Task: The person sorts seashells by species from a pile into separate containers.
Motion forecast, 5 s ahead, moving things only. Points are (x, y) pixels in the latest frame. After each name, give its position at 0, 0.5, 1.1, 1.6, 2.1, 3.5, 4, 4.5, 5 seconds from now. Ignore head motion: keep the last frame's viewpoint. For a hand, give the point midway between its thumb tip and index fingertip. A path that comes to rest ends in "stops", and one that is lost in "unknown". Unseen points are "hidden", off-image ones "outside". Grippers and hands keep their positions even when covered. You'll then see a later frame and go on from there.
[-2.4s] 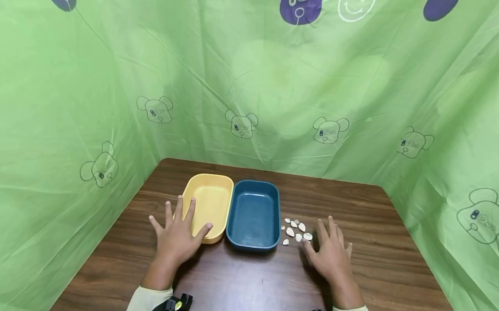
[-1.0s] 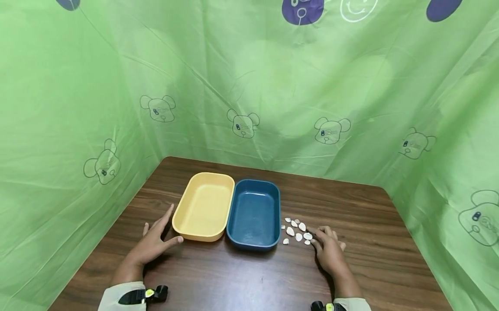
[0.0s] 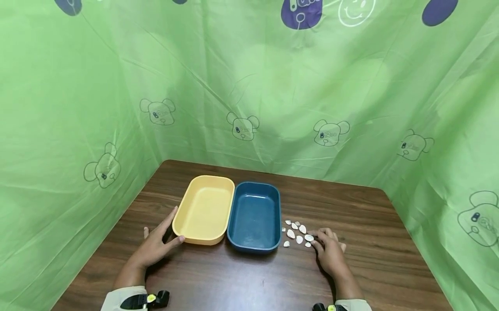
white oval seashell: (309, 238) (311, 235) (310, 222) (294, 213) (279, 213) (263, 232) stops
right hand: (310, 240) (312, 238) (312, 226) (294, 219) (280, 214) (297, 222) (301, 228) (302, 230) (301, 232)

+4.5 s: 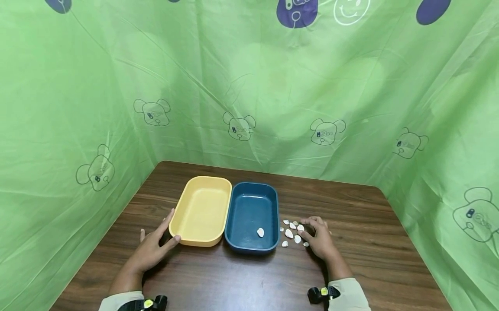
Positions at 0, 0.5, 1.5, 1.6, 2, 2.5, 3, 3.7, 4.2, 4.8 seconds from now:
white ridged seashell: (300, 228) (301, 228) (300, 221) (300, 219) (297, 212) (283, 212) (274, 212) (270, 228) stops
right hand: (300, 229) (299, 231) (299, 224) (298, 222) (296, 216) (280, 216) (272, 215) (279, 214) (287, 218) (294, 223)

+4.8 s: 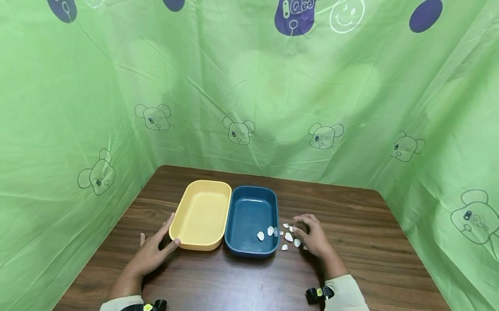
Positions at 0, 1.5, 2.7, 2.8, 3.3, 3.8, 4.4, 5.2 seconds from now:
small white seashell: (291, 229) (292, 228) (288, 214) (285, 214) (277, 216) (269, 239) stops
right hand: (294, 226) (291, 231) (286, 218) (284, 218) (275, 220) (277, 219) (285, 224) (290, 231)

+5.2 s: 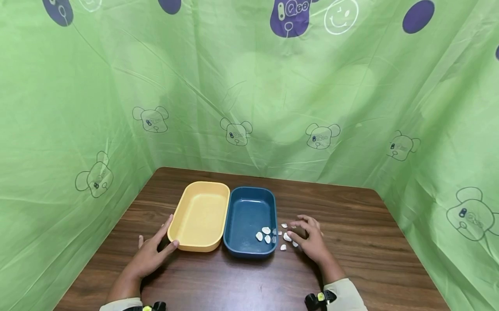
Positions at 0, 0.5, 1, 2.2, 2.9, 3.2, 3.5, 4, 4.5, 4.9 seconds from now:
white teardrop seashell: (287, 238) (287, 238) (287, 237) (289, 229) (286, 219) (279, 219) (274, 221) (265, 236) stops
right hand: (288, 231) (285, 238) (284, 240) (286, 234) (283, 223) (275, 225) (271, 225) (272, 225) (280, 229) (289, 234)

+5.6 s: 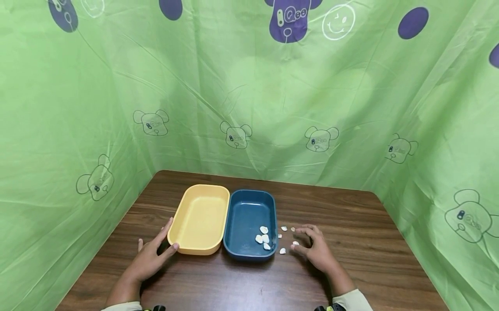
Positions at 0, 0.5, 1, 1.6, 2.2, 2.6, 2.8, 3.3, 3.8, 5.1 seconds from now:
white rounded seashell: (296, 244) (296, 244) (295, 245) (296, 244) (295, 237) (292, 234) (290, 233) (283, 229) (273, 230) (266, 249)
right hand: (292, 242) (291, 246) (293, 249) (293, 247) (293, 241) (290, 238) (287, 236) (280, 233) (270, 233) (283, 228)

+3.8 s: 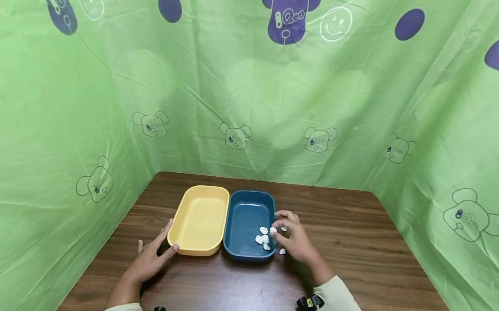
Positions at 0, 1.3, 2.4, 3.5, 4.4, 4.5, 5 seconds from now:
white rounded seashell: (273, 231) (266, 250) stops
tiny white seashell: hidden hidden (304, 251) (304, 250) (300, 235) (298, 231) (287, 212)
right hand: (270, 234) (282, 228) (296, 235) (302, 254) (299, 239) (298, 235) (285, 216)

